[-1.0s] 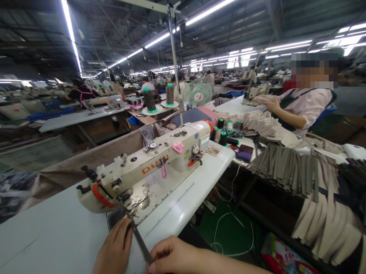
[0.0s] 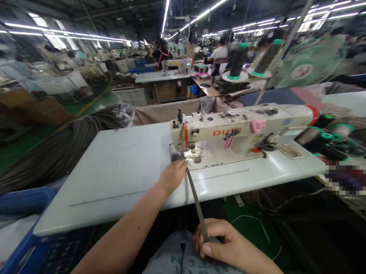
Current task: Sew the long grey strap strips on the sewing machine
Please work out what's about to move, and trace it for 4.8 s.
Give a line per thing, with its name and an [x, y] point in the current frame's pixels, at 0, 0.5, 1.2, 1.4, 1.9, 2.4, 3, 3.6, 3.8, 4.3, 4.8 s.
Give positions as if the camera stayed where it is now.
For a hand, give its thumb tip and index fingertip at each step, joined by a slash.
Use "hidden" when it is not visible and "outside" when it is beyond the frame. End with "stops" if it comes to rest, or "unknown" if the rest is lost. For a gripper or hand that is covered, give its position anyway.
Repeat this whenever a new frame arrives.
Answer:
long grey strap strip: [197, 202] [195, 198] [194, 191] [192, 190] [191, 191] [193, 192] [193, 191] [192, 190] [192, 189] [193, 191] [193, 193]
right hand: [202, 246]/[201, 255] [197, 239]/[198, 256] [195, 212]/[193, 221] [195, 203]/[194, 212] [196, 210]/[191, 218] [196, 211]/[194, 224] [195, 213]/[195, 228] [192, 216]/[192, 220] [193, 209]/[190, 213] [194, 213]/[194, 226] [194, 213]/[194, 226]

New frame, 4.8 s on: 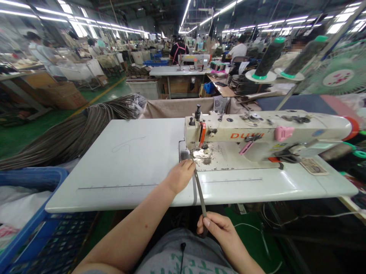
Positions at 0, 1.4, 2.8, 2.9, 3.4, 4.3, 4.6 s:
right hand: [201, 217]/[199, 230] [202, 210]/[196, 212] [201, 223]/[201, 239] [201, 224]/[201, 240] [200, 217]/[201, 221] [200, 220]/[196, 226] [201, 225]/[200, 237]

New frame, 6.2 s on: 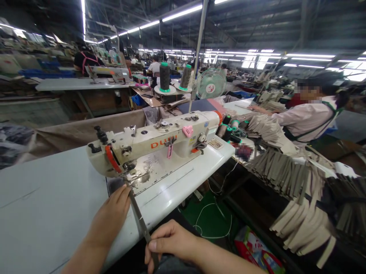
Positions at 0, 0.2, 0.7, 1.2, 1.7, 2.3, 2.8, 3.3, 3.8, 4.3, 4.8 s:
left hand: [125, 200]/[133, 196] [125, 201]/[132, 196] [126, 200]/[132, 194] [127, 199]/[133, 192] [128, 193]/[132, 185] [128, 196]/[133, 187] [127, 199]/[133, 193] [128, 197]/[135, 190] [129, 195]/[133, 189] stops
right hand: [148, 245]/[146, 259] [150, 247]/[147, 261] [151, 256]/[147, 269] [150, 258]/[146, 271] [145, 260]/outside [144, 259]/[144, 269] [148, 247]/[144, 254] [149, 254]/[148, 267] [146, 255]/[150, 273] [146, 257]/outside [142, 246]/[142, 247]

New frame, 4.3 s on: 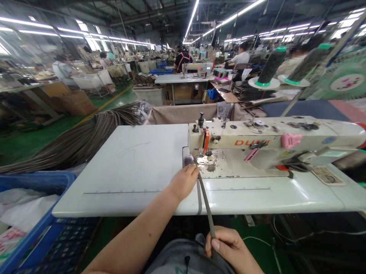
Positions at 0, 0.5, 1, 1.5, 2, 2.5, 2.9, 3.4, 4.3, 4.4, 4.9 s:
right hand: [210, 240]/[206, 255] [207, 227]/[203, 227] [208, 230]/[207, 246] [208, 232]/[208, 247] [208, 233]/[207, 248] [209, 243]/[206, 248] [210, 225]/[202, 229] [213, 229]/[205, 234] [211, 223]/[206, 225] [208, 223]/[204, 227] [202, 222]/[199, 237]

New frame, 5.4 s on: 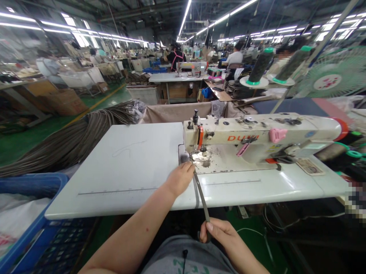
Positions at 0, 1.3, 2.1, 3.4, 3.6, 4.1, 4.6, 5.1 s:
right hand: [205, 220]/[203, 240] [202, 221]/[200, 230] [204, 223]/[202, 237] [203, 227]/[202, 239] [202, 221]/[199, 226] [203, 220]/[202, 232] [204, 220]/[202, 235] [204, 220]/[202, 236]

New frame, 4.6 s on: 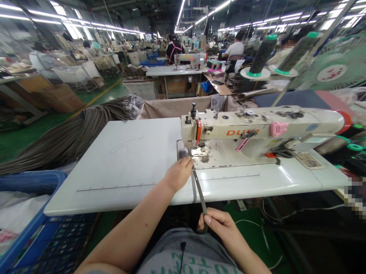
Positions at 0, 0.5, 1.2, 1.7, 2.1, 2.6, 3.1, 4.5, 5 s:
right hand: [203, 214]/[201, 229] [203, 215]/[201, 230] [201, 222]/[199, 229] [202, 216]/[199, 227] [201, 217]/[199, 230] [202, 217]/[200, 231] [202, 219]/[200, 233] [199, 217]/[196, 232] [201, 223]/[199, 238]

